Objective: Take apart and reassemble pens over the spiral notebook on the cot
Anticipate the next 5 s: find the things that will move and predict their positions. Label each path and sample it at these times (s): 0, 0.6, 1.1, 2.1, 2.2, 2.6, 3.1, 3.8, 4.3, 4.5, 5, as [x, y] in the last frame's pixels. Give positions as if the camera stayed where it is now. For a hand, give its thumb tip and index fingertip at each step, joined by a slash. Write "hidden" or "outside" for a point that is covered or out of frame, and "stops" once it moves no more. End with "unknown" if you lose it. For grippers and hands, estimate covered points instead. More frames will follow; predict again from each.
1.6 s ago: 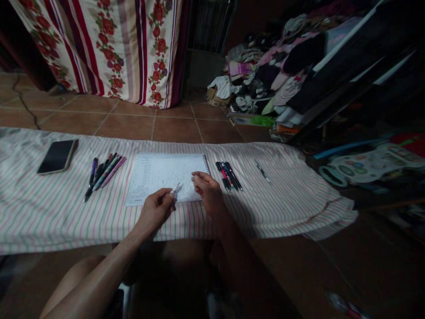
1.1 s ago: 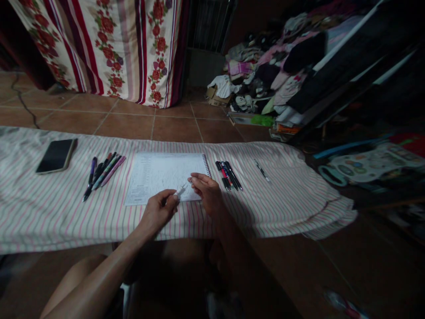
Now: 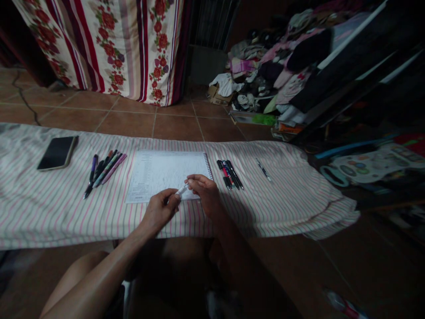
right hand: [189, 180]/[188, 178] [188, 180]/[188, 178] [186, 182]/[186, 179] [186, 182]/[183, 181] [185, 183]/[183, 182] [199, 175]/[198, 172] [195, 181]/[195, 179] [199, 176]/[198, 174] [198, 176]/[195, 173] [194, 178]/[192, 175] [194, 180]/[191, 175]

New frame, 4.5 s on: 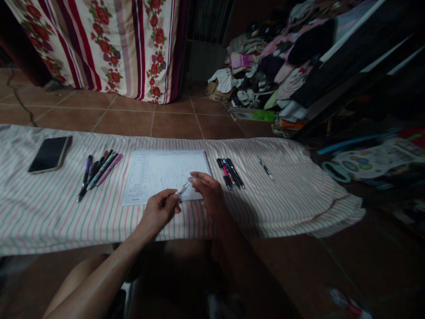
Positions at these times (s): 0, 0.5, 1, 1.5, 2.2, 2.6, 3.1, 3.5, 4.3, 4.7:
white pen with red label: [182, 190] [182, 190] [182, 190] [182, 190] [181, 191] [181, 191] [181, 193] [182, 194] [182, 210] [181, 275]
left hand: [179, 195]/[181, 196] [180, 195]/[182, 196] [180, 196]/[181, 196] [180, 196]/[181, 196] [178, 196]/[181, 195] [178, 196]/[181, 195] [180, 197]/[182, 198] [180, 198]/[182, 198] [181, 215]/[187, 210] [174, 288]/[188, 271]
right hand: [193, 178]/[190, 175] [193, 180]/[189, 175] [192, 181]/[189, 176] [190, 182]/[188, 177] [187, 185]/[185, 181] [186, 186]/[184, 183] [186, 189]/[186, 188] [186, 190]/[186, 189] [187, 198]/[196, 213] [185, 256]/[204, 282]

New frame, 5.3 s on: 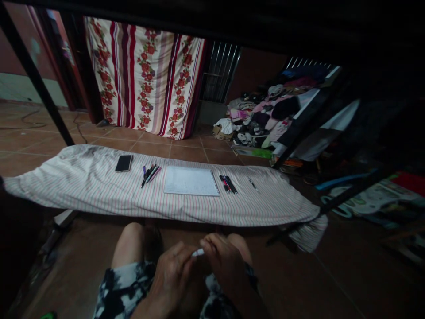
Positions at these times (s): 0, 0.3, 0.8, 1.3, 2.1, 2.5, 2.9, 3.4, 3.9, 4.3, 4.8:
white pen with red label: [197, 253] [191, 255] [194, 264] [199, 270] [203, 271] [202, 271] [198, 269] [196, 267] stops
left hand: [193, 258]/[201, 253] [190, 258]/[199, 254] [191, 269]/[198, 265] [195, 276]/[202, 269] [198, 277]/[206, 269] [200, 276]/[206, 272] [196, 273]/[201, 270] [195, 272]/[199, 268] [201, 273]/[201, 279] [197, 272]/[200, 273] [196, 270]/[200, 269]
right hand: [205, 240]/[205, 250] [199, 244]/[201, 253] [206, 263]/[201, 258] [209, 268]/[205, 268] [212, 264]/[211, 272] [212, 268]/[207, 265] [209, 265]/[205, 263] [207, 262]/[203, 261] [205, 262]/[200, 256] stops

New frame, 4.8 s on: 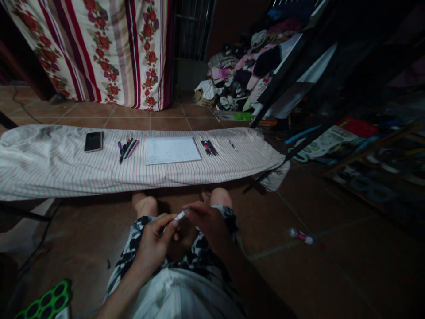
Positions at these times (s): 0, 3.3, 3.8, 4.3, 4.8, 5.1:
white pen with red label: [179, 216] [195, 155] [195, 156] [188, 166] [179, 190] [178, 192]
left hand: [178, 221]/[183, 219] [165, 190]/[169, 186] [171, 199]/[175, 193] [192, 225]/[194, 217] [170, 201]/[173, 196] [170, 203]/[172, 201]
right hand: [187, 211]/[182, 210] [211, 148]/[212, 149] [210, 149]/[211, 151] [205, 158]/[206, 159] [189, 176]/[187, 174] [190, 178]/[185, 175]

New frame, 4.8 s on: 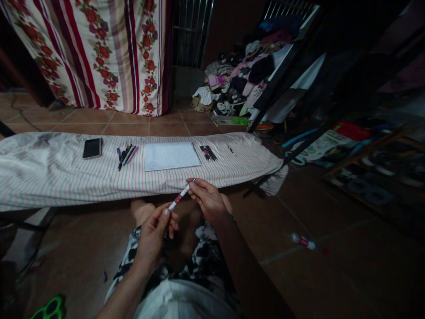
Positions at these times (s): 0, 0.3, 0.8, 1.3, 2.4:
left hand: [170, 209]/[173, 204] [170, 211]/[172, 209] [169, 213]/[170, 208] [165, 212]/[166, 202] [159, 215]/[167, 208]
right hand: [189, 184]/[187, 181] [190, 185]/[185, 183] [188, 188]/[183, 186] [196, 187]/[193, 186] [197, 189]/[192, 187]

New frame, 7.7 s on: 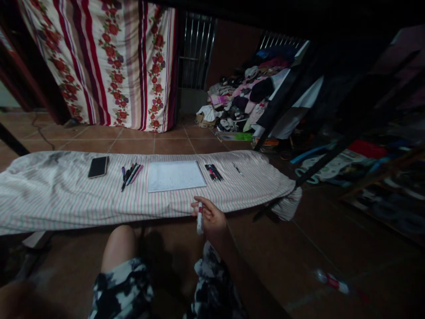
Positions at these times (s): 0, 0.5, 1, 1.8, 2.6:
white pen with red label: [200, 218] [186, 171] [179, 167] [177, 166] [169, 170]
right hand: [196, 210]/[194, 199] [178, 170]/[178, 168] [168, 165]/[168, 165] [168, 164]/[168, 165] [159, 171]/[159, 172]

